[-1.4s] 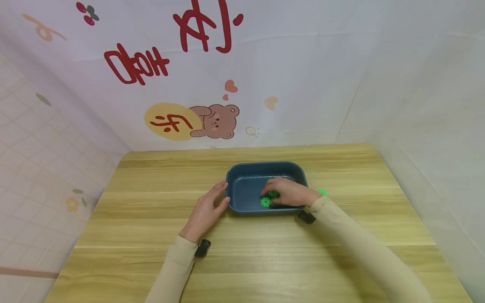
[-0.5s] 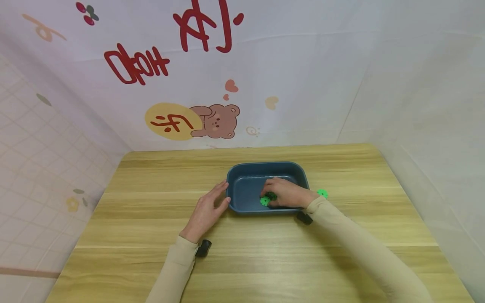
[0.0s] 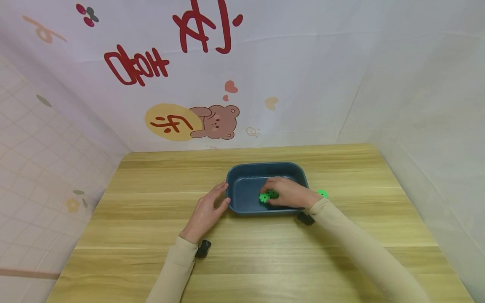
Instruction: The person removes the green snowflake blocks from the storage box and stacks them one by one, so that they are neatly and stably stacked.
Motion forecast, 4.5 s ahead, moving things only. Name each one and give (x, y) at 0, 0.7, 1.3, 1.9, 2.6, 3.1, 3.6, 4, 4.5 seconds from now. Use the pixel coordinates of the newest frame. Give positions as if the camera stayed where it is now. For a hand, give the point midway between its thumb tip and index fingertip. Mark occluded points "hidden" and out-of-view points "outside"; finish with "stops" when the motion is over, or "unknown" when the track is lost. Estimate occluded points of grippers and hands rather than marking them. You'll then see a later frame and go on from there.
green snowflake block: (264, 198) (268, 194) (276, 191) (288, 188) (305, 185) (315, 185) (322, 188) (324, 191) (323, 192)
right hand: (265, 200) (268, 195) (276, 192) (288, 191) (306, 187) (318, 188) (324, 190) stops

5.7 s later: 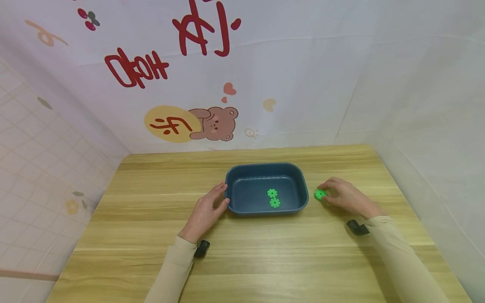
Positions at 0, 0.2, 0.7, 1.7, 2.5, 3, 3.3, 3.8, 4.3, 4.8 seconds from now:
right hand: (322, 195) (322, 196) (322, 196) (320, 188) (298, 191) (284, 193) (279, 194) (273, 195) (267, 197) (264, 195)

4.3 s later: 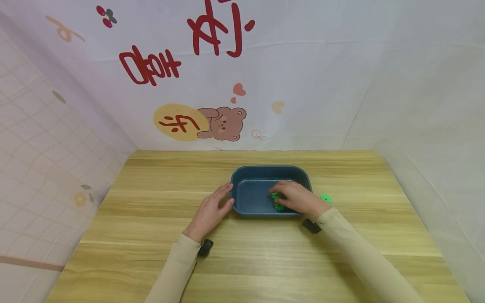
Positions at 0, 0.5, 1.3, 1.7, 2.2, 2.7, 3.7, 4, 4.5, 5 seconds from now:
green snowflake block: (275, 196) (270, 195) (269, 195) (270, 197) (271, 193) (275, 192) (286, 191) (291, 190) (297, 189) (305, 190)
right hand: (273, 199) (269, 196) (269, 197) (269, 198) (270, 196) (275, 194) (284, 194) (290, 193) (297, 191) (305, 190)

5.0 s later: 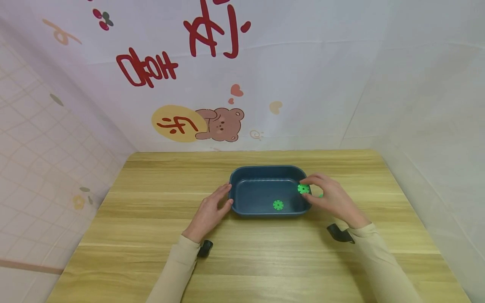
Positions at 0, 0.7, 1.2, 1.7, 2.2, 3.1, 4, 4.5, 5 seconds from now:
green snowflake block: (303, 189) (312, 189) (318, 190) (323, 192) (325, 195) (324, 196) stops
right hand: (303, 190) (313, 190) (318, 191) (323, 194) stops

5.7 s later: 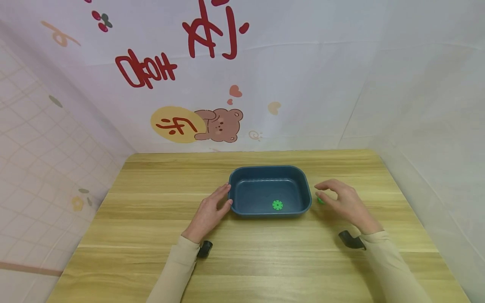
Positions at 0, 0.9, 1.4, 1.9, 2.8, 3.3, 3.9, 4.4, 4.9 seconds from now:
right hand: (318, 192) (299, 197) (286, 199) (277, 203) (270, 202) stops

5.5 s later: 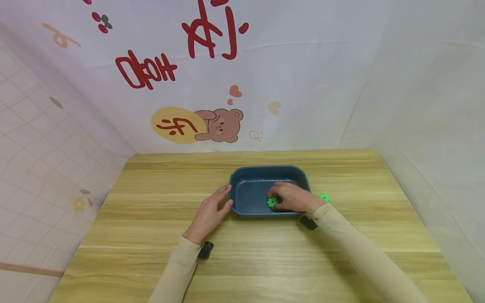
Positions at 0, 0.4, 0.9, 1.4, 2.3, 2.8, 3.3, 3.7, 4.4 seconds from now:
green snowflake block: (272, 202) (272, 200) (275, 199) (279, 195) (295, 192) (306, 191) (316, 191) (322, 192) (325, 195)
right hand: (271, 205) (272, 203) (274, 201) (279, 199) (294, 195) (306, 193) (318, 192) (324, 194) (327, 196)

